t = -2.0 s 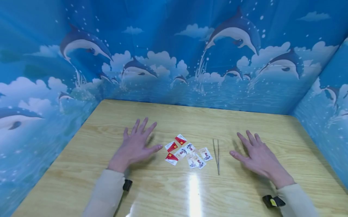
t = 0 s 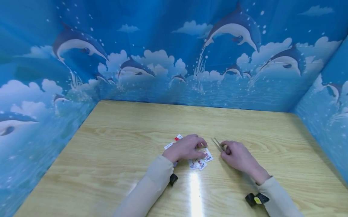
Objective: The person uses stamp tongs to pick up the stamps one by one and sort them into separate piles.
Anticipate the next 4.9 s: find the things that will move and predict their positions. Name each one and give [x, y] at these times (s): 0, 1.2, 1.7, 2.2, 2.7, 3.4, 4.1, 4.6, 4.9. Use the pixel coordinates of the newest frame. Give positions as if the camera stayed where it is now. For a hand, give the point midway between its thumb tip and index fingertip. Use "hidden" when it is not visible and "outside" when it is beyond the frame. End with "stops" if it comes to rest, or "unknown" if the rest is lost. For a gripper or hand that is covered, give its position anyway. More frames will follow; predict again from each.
metal stamp tongs: [221, 148] [224, 157] [223, 158] [225, 156] [232, 151] [238, 145] [244, 139] [247, 134] [247, 133]
white cartoon stamp: [207, 156] [208, 155] [208, 155] [209, 152] [215, 145] [224, 138] [230, 130] [233, 126] [233, 125]
left hand: [206, 152] [206, 153] [206, 152] [201, 148] [196, 158] stops
right hand: [221, 149] [225, 160] [223, 160] [224, 158] [231, 152] [239, 146] [245, 139] [248, 135] [247, 133]

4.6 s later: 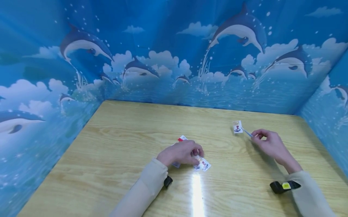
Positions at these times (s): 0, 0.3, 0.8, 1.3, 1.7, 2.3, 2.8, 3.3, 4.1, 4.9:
metal stamp tongs: [251, 136] [251, 134] [252, 136] [253, 136] [244, 142] [235, 151] [229, 157] [224, 161] [221, 163] [221, 162]
right hand: [252, 137] [251, 135] [253, 136] [253, 137] [245, 144] [236, 153] [229, 160] [224, 164] [222, 166] [222, 166]

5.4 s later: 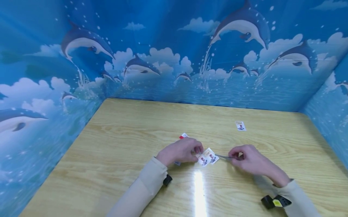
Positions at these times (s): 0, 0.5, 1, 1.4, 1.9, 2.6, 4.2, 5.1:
metal stamp tongs: [228, 158] [235, 155] [237, 153] [240, 147] [247, 141] [252, 137] [236, 156] [228, 162]
white cartoon stamp: [212, 156] [217, 151] [219, 149] [223, 143] [231, 135] [236, 130] stops
right hand: [229, 160] [235, 157] [237, 155] [240, 149] [247, 142] [252, 138] [237, 157] [230, 164]

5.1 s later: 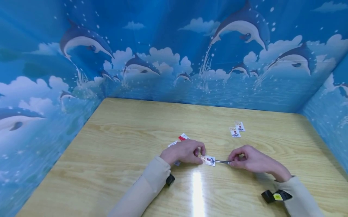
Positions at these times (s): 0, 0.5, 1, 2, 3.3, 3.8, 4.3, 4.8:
metal stamp tongs: [227, 162] [226, 162] [229, 160] [238, 151] [252, 135] [253, 133] [254, 131] [247, 135]
white cartoon stamp: [208, 160] [208, 160] [209, 158] [218, 147] [234, 126] stops
right hand: [229, 164] [228, 163] [230, 162] [239, 152] [252, 136] [253, 134] [255, 132] [246, 136]

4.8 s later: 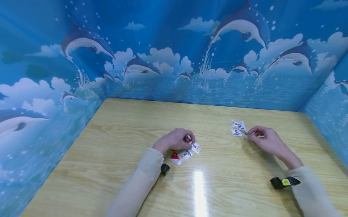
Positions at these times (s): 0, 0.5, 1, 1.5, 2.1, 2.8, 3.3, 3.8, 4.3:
metal stamp tongs: [247, 134] [238, 141] [230, 147] [224, 151] [220, 152] [215, 151] [214, 150] [214, 150] [218, 147]
right hand: [247, 135] [239, 142] [231, 149] [224, 152] [220, 153] [215, 152] [215, 151] [214, 151] [218, 148]

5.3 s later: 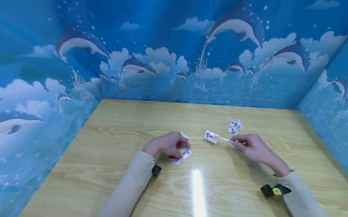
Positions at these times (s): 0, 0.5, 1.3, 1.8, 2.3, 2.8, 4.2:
metal stamp tongs: [231, 142] [240, 141] [251, 137] [255, 136] [255, 137] [257, 135] [217, 149]
white cartoon stamp: [212, 137] [220, 134] [233, 129] [237, 127] stops
right hand: [232, 143] [241, 141] [253, 138] [256, 136] [256, 137] [256, 136] [218, 150]

